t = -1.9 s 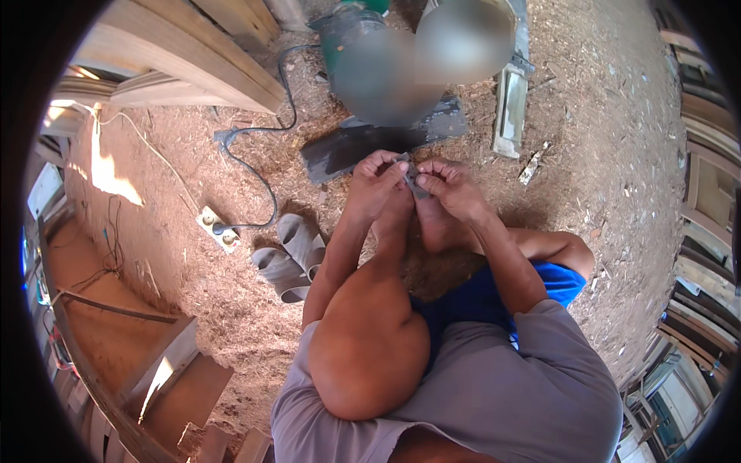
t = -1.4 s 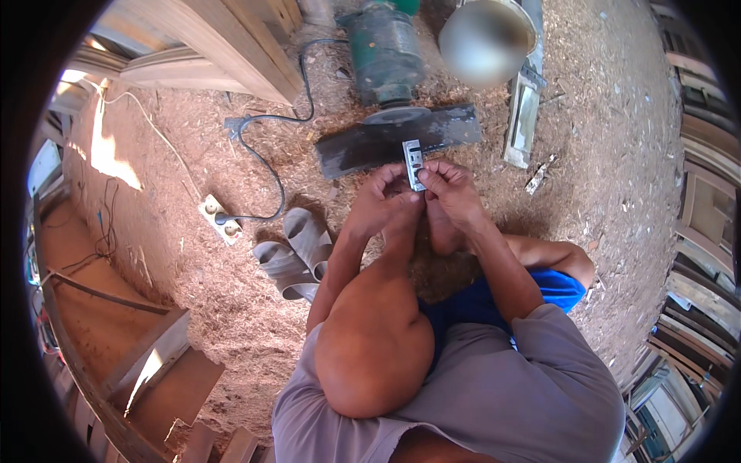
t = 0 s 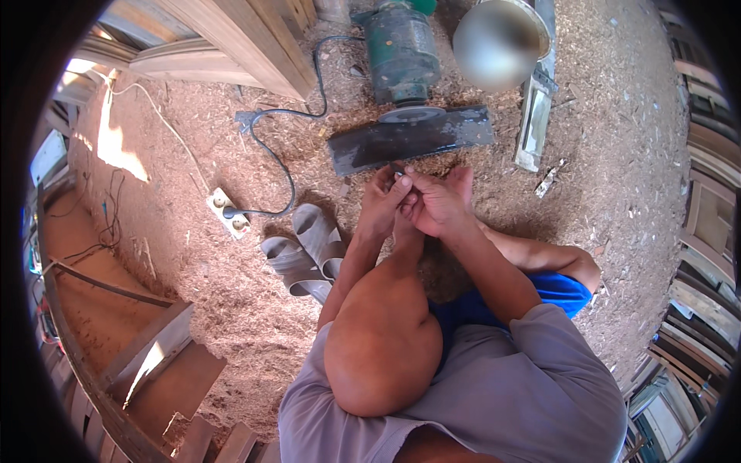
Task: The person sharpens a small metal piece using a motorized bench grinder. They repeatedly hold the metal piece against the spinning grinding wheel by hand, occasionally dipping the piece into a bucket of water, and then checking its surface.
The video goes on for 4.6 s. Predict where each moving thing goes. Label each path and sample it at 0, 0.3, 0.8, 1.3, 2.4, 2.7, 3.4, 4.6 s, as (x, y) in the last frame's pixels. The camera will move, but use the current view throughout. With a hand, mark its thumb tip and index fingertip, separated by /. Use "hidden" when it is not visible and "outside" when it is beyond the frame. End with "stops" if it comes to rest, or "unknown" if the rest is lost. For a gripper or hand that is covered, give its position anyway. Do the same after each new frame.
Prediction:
small slotted metal blade: (398, 175) (399, 175) (363, 166) (359, 170) (363, 191) (365, 191) (370, 195) (412, 140)
left hand: (406, 179)/(405, 167) (407, 180)/(407, 167) (372, 173)/(364, 151) (371, 171)/(366, 157) (356, 195)/(372, 175) (354, 195)/(374, 173) (348, 190)/(375, 178) (392, 145)/(388, 145)
right hand: (412, 169)/(401, 170) (412, 169)/(403, 173) (378, 163)/(371, 164) (375, 162)/(369, 167) (378, 194)/(378, 198) (380, 194)/(381, 198) (386, 201)/(381, 201) (426, 142)/(427, 139)

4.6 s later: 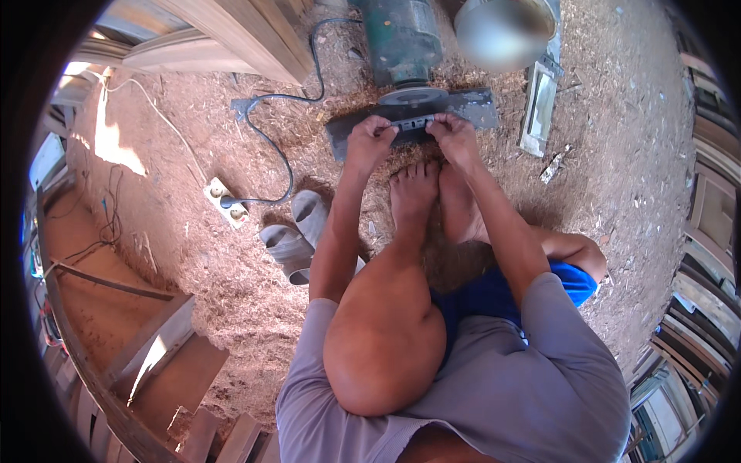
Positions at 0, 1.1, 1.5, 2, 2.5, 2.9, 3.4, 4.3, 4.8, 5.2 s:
small slotted metal blade: (412, 124) (404, 111) stops
left hand: (392, 129)/(387, 129) (387, 113)/(385, 115) stops
right hand: (428, 126)/(429, 122) (421, 110)/(423, 110) stops

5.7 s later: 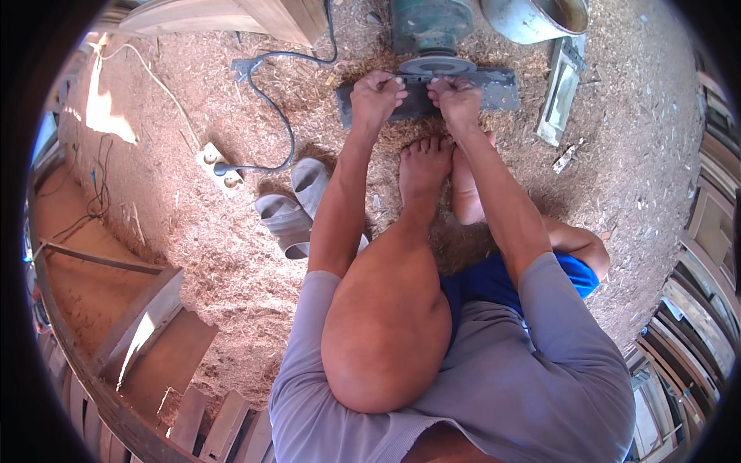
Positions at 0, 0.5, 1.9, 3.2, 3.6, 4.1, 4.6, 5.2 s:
small slotted metal blade: (416, 81) (418, 81) (417, 81) (514, 143) (584, 192) (550, 191) (541, 191) (530, 193)
left hand: (396, 80)/(396, 80) (400, 80)/(398, 79) (399, 79)/(398, 78) (508, 154)/(519, 119) (575, 226)/(591, 177) (549, 213)/(571, 193) (541, 203)/(558, 197) (534, 177)/(555, 180)
right hand: (434, 79)/(434, 81) (438, 79)/(436, 83) (437, 79)/(438, 82) (518, 163)/(516, 153) (580, 206)/(579, 190) (552, 208)/(549, 197) (544, 207)/(544, 192) (537, 210)/(532, 193)

